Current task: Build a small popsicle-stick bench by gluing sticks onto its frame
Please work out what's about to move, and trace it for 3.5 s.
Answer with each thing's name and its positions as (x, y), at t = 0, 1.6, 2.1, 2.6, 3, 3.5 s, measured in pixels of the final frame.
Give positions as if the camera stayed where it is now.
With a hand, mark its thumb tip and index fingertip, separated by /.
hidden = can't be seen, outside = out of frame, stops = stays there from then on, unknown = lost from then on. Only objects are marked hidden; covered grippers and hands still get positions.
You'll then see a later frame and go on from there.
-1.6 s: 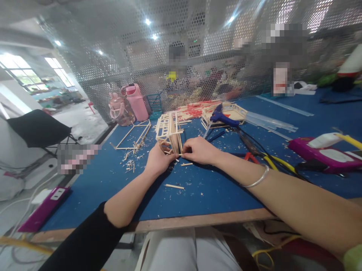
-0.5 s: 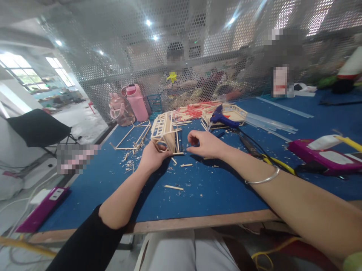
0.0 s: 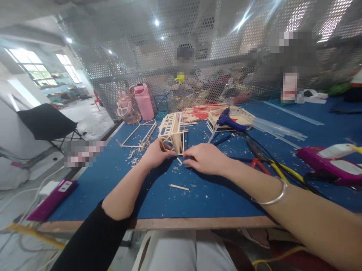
wooden stick bench with railed back: (173, 133) hidden (166, 143) (166, 145) (176, 147) (182, 164)
short wooden stick piece: hidden (207, 121) (201, 128) (203, 128) (211, 114) (187, 124)
right hand: (183, 160)/(185, 161) (207, 122)/(203, 121) (200, 130)/(200, 131) (202, 130)/(203, 132) (212, 117)/(207, 118) (193, 122)/(189, 127)

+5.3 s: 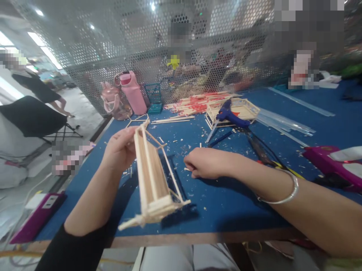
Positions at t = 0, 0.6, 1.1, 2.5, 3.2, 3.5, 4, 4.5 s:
wooden stick bench with railed back: hidden (167, 191) (168, 199) (147, 165) (160, 144) (159, 145) (154, 152) (154, 152)
short wooden stick piece: (188, 169) (169, 135) (158, 156) hidden hidden hidden hidden (165, 197)
right hand: (196, 173)/(199, 178) (185, 131)/(174, 133) (188, 160)/(159, 172) (199, 161)/(191, 149) (204, 139)/(208, 141) (203, 140)/(213, 146) (209, 138)/(210, 141) (248, 153)/(250, 158)

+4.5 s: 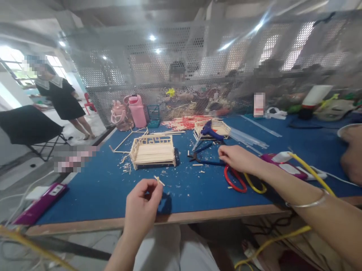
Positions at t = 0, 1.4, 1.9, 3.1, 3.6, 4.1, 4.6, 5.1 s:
blue-handled pliers: (199, 157) (198, 158) (218, 137) (177, 132) (182, 122) (189, 117) (198, 119) (176, 145)
short wooden stick piece: (159, 181) (158, 186) (158, 187) (175, 146) (137, 130) (177, 152) (174, 148) (158, 137)
left hand: (161, 184)/(160, 190) (159, 188)/(156, 189) (156, 187)/(155, 184) (171, 145)/(176, 166) (141, 130)/(151, 136) (170, 151)/(175, 167) (170, 145)/(173, 159) (156, 138)/(158, 151)
right hand: (222, 157)/(224, 160) (221, 167)/(213, 162) (216, 152)/(221, 155) (174, 178)/(173, 162) (188, 158)/(176, 133) (186, 157)/(182, 143) (188, 155)/(181, 142) (185, 164)/(166, 146)

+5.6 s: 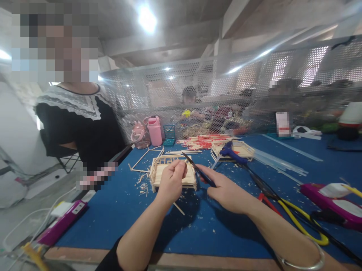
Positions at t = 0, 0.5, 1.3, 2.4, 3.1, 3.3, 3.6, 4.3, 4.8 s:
blue-handled pliers: (196, 168) (195, 169) (200, 163) (201, 163) (219, 185) (206, 181) stops
scissors with red and yellow handles: (270, 196) (270, 196) (270, 196) (270, 196) (270, 196) (270, 196) (264, 193) (252, 173) (188, 144)
short wooden stick piece: (185, 161) (182, 160) (189, 155) (190, 157) (182, 152) (187, 154) (191, 158) (190, 175) (185, 164)
left hand: (183, 160)/(183, 176) (185, 162)/(188, 166) (187, 151)/(189, 165) (190, 156)/(192, 162) (184, 154)/(187, 154) (186, 156)/(190, 157) (191, 159)/(194, 161) (193, 160)/(192, 166) (185, 154)/(187, 162)
right hand: (209, 189)/(188, 165) (202, 185)/(187, 172) (209, 189)/(196, 178) (206, 183)/(194, 157) (227, 193)/(225, 178) (213, 192)/(216, 179) (255, 200)/(256, 208) (258, 183)/(258, 171) (186, 169)/(194, 153)

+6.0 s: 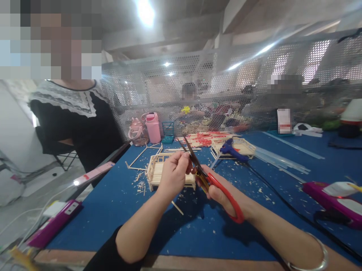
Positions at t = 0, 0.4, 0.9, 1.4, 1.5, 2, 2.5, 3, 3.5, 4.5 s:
scissors with red and yellow handles: (202, 172) (203, 173) (206, 169) (214, 163) (221, 159) (231, 157) (221, 165) (226, 159) (230, 156) (205, 169)
short wooden stick piece: (187, 153) (190, 155) (195, 156) (196, 155) (202, 162) (211, 166) (209, 166) (207, 165) (207, 168) (192, 155)
left hand: (192, 150)/(189, 167) (194, 153)/(192, 170) (196, 154)/(194, 171) (197, 156)/(196, 170) (203, 162)/(198, 175) (214, 169)/(210, 171) (214, 169)/(204, 176) (210, 167)/(205, 167) (211, 168)/(201, 168) (194, 156)/(193, 158)
right hand: (211, 189)/(191, 176) (193, 185)/(198, 181) (199, 173)/(203, 186) (203, 163)/(206, 177) (207, 160)/(209, 172) (209, 169)/(213, 165) (208, 177)/(208, 172) (209, 176)/(208, 170) (206, 164)/(211, 168) (196, 178)/(200, 178)

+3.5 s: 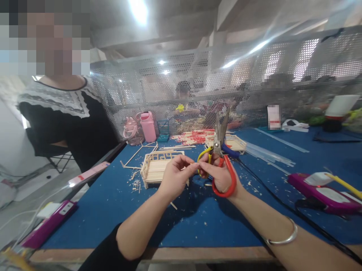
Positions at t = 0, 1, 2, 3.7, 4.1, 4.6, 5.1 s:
scissors with red and yellow handles: (218, 152) (196, 165) (198, 171) (259, 205) (252, 189) (250, 202) (250, 202)
short wooden stick piece: (197, 165) (184, 152) (183, 154) hidden hidden hidden hidden
left hand: (201, 164)/(192, 165) (185, 153)/(185, 155) (182, 157)/(187, 155) (177, 150)/(174, 152) (179, 184)/(176, 189) (171, 173)/(169, 178) (181, 180)/(180, 186)
right hand: (197, 161)/(202, 165) (187, 174)/(192, 174) (187, 171)/(199, 178) (248, 202)/(265, 212) (232, 187)/(245, 187) (195, 167)/(193, 160) (215, 179)/(215, 180)

